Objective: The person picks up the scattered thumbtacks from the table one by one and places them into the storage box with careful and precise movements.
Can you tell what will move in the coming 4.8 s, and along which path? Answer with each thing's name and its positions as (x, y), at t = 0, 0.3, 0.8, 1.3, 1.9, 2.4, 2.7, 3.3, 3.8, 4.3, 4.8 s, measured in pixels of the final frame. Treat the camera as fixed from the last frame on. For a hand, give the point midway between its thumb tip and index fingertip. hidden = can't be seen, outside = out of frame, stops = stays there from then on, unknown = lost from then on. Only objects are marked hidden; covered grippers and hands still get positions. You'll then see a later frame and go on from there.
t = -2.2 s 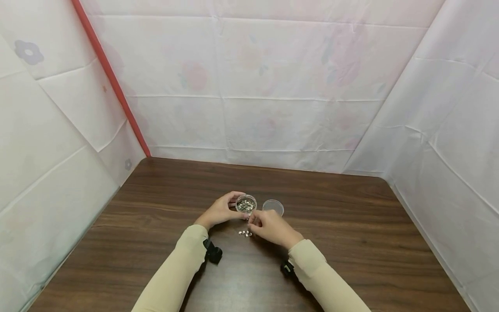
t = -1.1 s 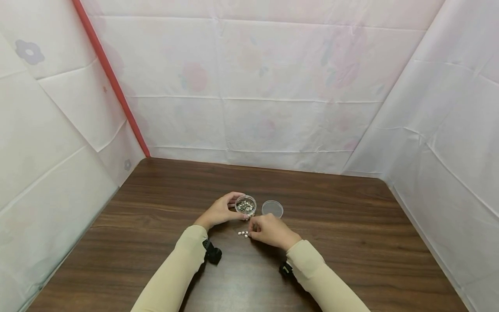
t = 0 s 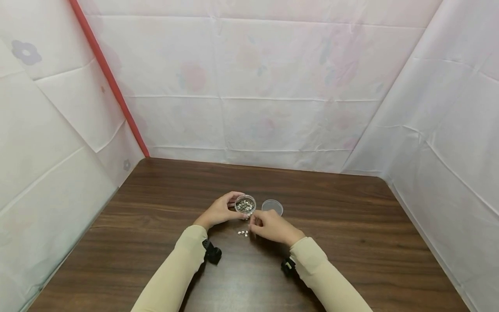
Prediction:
silver thumbtack: (250, 228) (251, 218) (253, 204) (250, 203) hidden hidden hidden hidden hidden hidden hidden
right hand: (244, 228) (245, 219) (246, 206) (243, 204) (242, 203) (241, 214) (242, 220) (240, 231) stops

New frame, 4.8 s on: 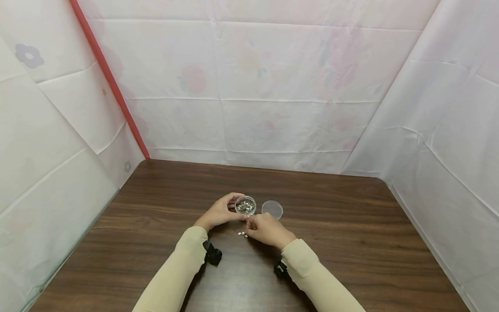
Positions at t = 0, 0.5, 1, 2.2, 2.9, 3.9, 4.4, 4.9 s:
silver thumbtack: (246, 231) (248, 231) (250, 226) (247, 204) hidden hidden hidden hidden
right hand: (240, 233) (243, 231) (244, 225) (240, 206) (242, 212) (239, 232) (238, 238) (239, 238)

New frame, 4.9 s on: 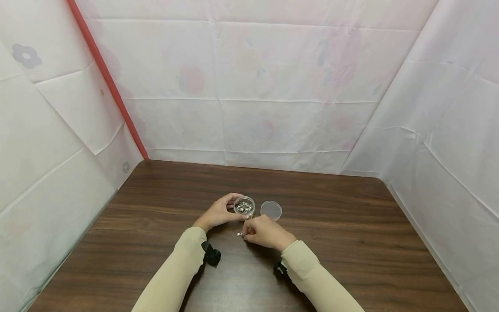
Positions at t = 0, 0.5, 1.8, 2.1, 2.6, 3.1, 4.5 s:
silver thumbtack: (244, 237) (245, 237) (245, 234) (247, 225) (248, 213) (249, 208) hidden
right hand: (238, 239) (239, 239) (240, 235) (240, 227) (241, 216) (243, 210) (236, 229)

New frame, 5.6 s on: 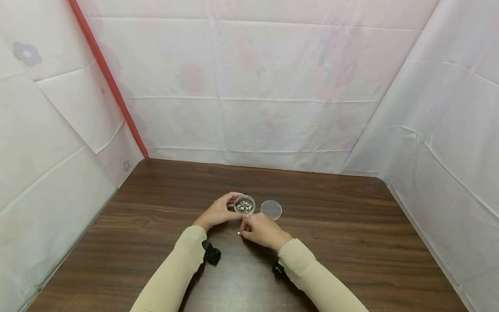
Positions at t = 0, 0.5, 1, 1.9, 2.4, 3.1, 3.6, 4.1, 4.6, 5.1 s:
silver thumbtack: (241, 232) (241, 231) (242, 226) (248, 205) (245, 202) hidden hidden hidden hidden hidden
right hand: (234, 234) (235, 234) (236, 229) (241, 207) (239, 204) (237, 207) (236, 220) unknown

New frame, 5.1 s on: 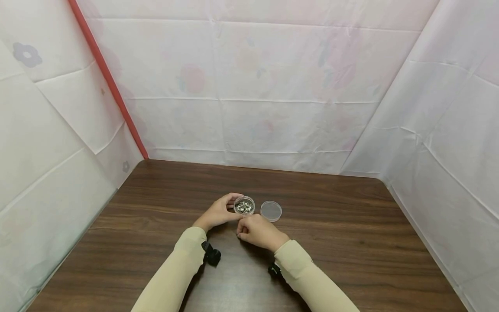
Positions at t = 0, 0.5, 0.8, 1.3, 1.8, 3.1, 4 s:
silver thumbtack: (238, 235) (239, 234) (239, 234) (241, 226) (247, 208) hidden hidden
right hand: (231, 236) (232, 235) (232, 234) (235, 227) (241, 211) (244, 214) (247, 228)

